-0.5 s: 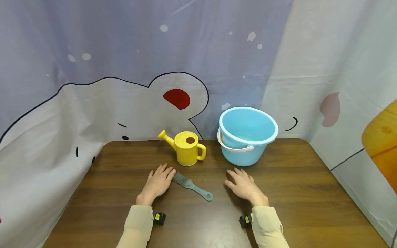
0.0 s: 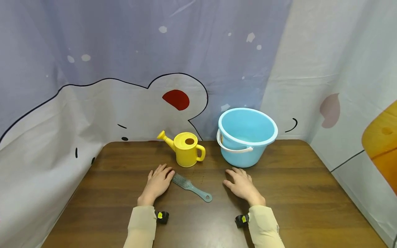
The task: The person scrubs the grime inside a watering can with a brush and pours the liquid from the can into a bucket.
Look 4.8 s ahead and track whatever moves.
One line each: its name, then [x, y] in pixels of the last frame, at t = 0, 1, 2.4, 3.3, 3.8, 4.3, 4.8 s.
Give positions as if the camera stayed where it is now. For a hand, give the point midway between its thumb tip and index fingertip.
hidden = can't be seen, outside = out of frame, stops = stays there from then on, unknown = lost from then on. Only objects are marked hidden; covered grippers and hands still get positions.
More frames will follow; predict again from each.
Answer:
yellow watering can: [186, 149] [186, 149] [185, 149] [182, 148] [181, 149] [181, 156] [181, 161]
gray-green scrub brush: [192, 187] [192, 187] [192, 187] [199, 183] [208, 178] [213, 167] [212, 155]
left hand: [173, 168] [189, 161] [203, 153] [192, 155] [188, 160] [181, 168] [182, 173]
right hand: [225, 175] [204, 182] [198, 190] [206, 186] [216, 178] [219, 167] [218, 155]

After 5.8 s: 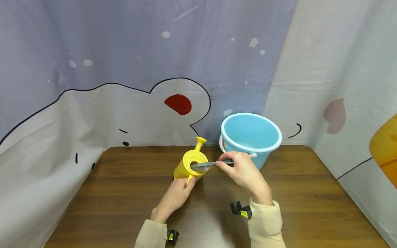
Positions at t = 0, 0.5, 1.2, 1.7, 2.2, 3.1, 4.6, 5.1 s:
gray-green scrub brush: [212, 164] [211, 166] [200, 170] [200, 170] [197, 170] [197, 168] [198, 170] [198, 172]
right hand: [217, 162] [213, 166] [201, 170] [200, 171] [201, 169] [196, 168] [198, 170] [203, 170]

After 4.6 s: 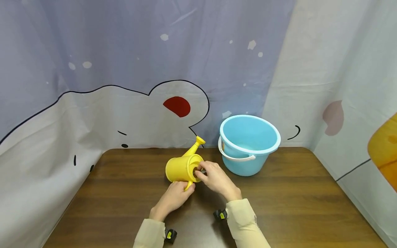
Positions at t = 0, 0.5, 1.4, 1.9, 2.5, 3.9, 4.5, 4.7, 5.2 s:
right hand: [197, 171] [202, 172] [198, 174] [206, 173] [195, 174] [195, 174] [201, 171] [197, 173] [197, 174]

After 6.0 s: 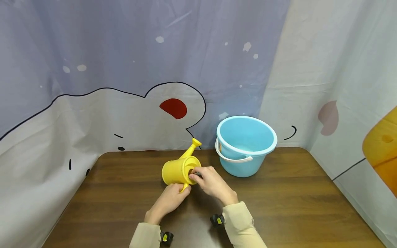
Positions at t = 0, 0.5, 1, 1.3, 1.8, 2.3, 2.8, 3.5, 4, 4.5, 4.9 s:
right hand: [190, 176] [196, 177] [196, 174] [193, 176] [195, 178] [200, 174] [194, 175] [202, 176] [194, 176] [196, 178] [203, 176]

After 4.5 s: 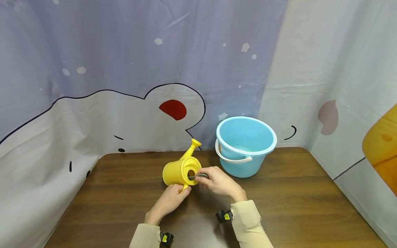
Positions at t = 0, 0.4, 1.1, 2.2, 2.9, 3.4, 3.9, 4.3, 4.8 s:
right hand: [196, 179] [203, 176] [195, 174] [200, 172] [195, 175] [198, 175] [198, 172] [194, 177] [200, 173]

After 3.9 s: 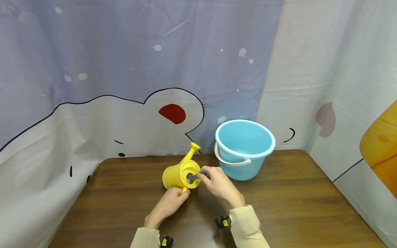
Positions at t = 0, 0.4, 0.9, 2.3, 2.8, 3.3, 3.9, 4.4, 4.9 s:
right hand: [198, 175] [193, 180] [200, 176] [198, 176] [192, 176] [190, 178] [195, 176] [199, 174] [191, 178]

